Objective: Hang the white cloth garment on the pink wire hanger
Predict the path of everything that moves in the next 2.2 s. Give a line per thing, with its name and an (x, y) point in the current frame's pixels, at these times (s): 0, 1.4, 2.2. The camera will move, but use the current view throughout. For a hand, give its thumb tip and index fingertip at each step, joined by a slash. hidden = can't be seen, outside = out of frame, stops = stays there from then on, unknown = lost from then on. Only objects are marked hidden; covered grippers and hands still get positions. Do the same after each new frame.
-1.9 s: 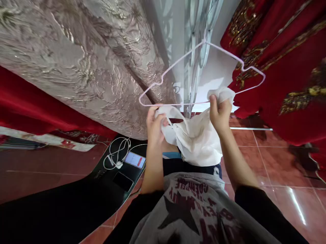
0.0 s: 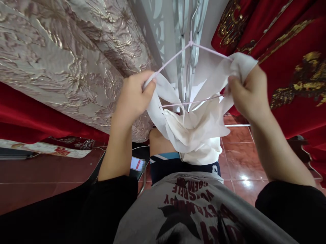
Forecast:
white cloth garment: (196, 127) (195, 129) (185, 128)
left hand: (156, 81)/(159, 88) (171, 109)/(167, 109) (115, 98)/(117, 91)

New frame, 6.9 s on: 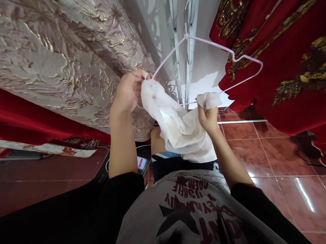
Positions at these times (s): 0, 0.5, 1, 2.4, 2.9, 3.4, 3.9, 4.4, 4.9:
white cloth garment: (184, 127) (184, 128) (195, 129) (189, 124) (188, 127) (186, 125) (189, 131) (195, 125) (196, 126)
pink wire hanger: (194, 73) (189, 76) (185, 75) (186, 72) (189, 73) (188, 73) (181, 74) (182, 76) (185, 75)
left hand: (141, 75)/(149, 85) (150, 82)/(154, 85) (144, 80)/(147, 85) (158, 102)/(150, 86) (168, 114)/(159, 110) (150, 103)/(146, 105) (141, 106)/(149, 103) (154, 103)/(162, 111) (151, 100)/(159, 111)

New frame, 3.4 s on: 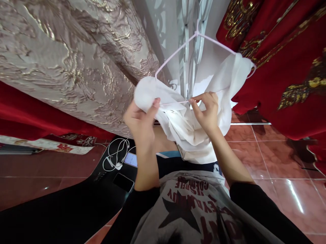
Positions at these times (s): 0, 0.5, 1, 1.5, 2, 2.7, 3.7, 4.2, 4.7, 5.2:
white cloth garment: (193, 125) (193, 131) (200, 126) (203, 127) (206, 129) (191, 132) (194, 129) (198, 125) (199, 125) (195, 122)
pink wire hanger: (196, 72) (189, 73) (191, 75) (194, 73) (193, 74) (209, 70) hidden hidden (195, 73) (197, 67)
left hand: (157, 101)/(152, 102) (145, 104)/(154, 101) (160, 101)/(167, 109) (157, 98)/(164, 110) (157, 97)/(163, 109) (155, 111)/(158, 109) unknown
right hand: (192, 101)/(193, 105) (187, 102)/(186, 103) (237, 88)/(243, 83) (240, 89)/(245, 103) (308, 87)/(281, 81) (202, 100)/(202, 102) (244, 92)/(237, 92) (241, 81)/(255, 75) (235, 83)/(239, 79) (206, 87)/(201, 84)

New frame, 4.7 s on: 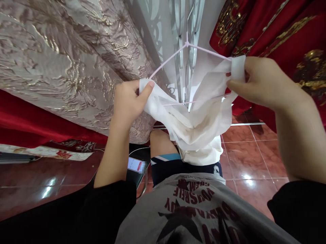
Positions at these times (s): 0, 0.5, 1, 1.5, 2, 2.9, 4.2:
white cloth garment: (196, 127) (193, 124) (185, 125) (187, 130) (188, 134) (200, 129) (185, 133)
pink wire hanger: (190, 78) (192, 73) (187, 78) (188, 80) (186, 82) (183, 81) (192, 77)
left hand: (152, 85)/(147, 95) (160, 85)/(155, 82) (163, 117)/(154, 114) (160, 113)/(158, 114) (127, 116)/(132, 118) (155, 107)/(159, 113) (143, 108)/(145, 106)
right hand: (228, 87)/(231, 83) (201, 91)/(196, 88) (186, 109)/(184, 107) (189, 108)/(187, 109) (190, 111)/(185, 109) (215, 96)/(215, 98) (197, 100)/(206, 108)

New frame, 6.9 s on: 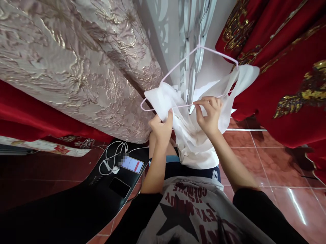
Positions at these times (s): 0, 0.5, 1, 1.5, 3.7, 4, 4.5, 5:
white cloth garment: (194, 130) (192, 132) (192, 139) (198, 132) (191, 134) (200, 131) (208, 131) (196, 126)
left hand: (172, 110)/(170, 115) (150, 102)/(153, 105) (152, 108)/(161, 109) (159, 108)/(167, 114) (159, 86)/(155, 104) (157, 85)/(145, 102) (155, 88)/(141, 101) (153, 76)/(147, 97)
right hand: (197, 105)/(193, 105) (197, 106)/(194, 105) (194, 113)/(189, 106) (223, 103)/(236, 89) (210, 108)/(209, 113) (260, 96)/(263, 92) (283, 68)/(288, 63) (272, 39)/(264, 66)

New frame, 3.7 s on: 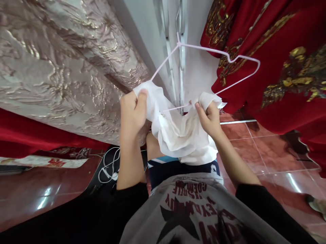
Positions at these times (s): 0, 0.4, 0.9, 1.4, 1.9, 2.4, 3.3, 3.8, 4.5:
white cloth garment: (182, 132) (192, 128) (197, 127) (186, 124) (184, 126) (182, 129) (178, 131) (178, 133) (190, 128)
pink wire hanger: (188, 79) (183, 79) (182, 78) (179, 78) (179, 80) (178, 81) (179, 81) (179, 81) (172, 83)
left hand: (145, 88)/(142, 106) (142, 88)/(132, 105) (140, 90)/(127, 105) (136, 78)/(133, 101) (148, 99)/(139, 84) (158, 113)/(157, 114) (125, 112)/(124, 112) (111, 120)/(114, 112) (152, 106)/(157, 114)
right hand: (198, 104)/(199, 110) (246, 88)/(248, 83) (261, 59)/(264, 54) (244, 32)/(241, 58) (183, 105)/(180, 103) (179, 104)/(186, 110) (180, 105)/(187, 110) (179, 106)/(185, 110) (217, 99)/(231, 84)

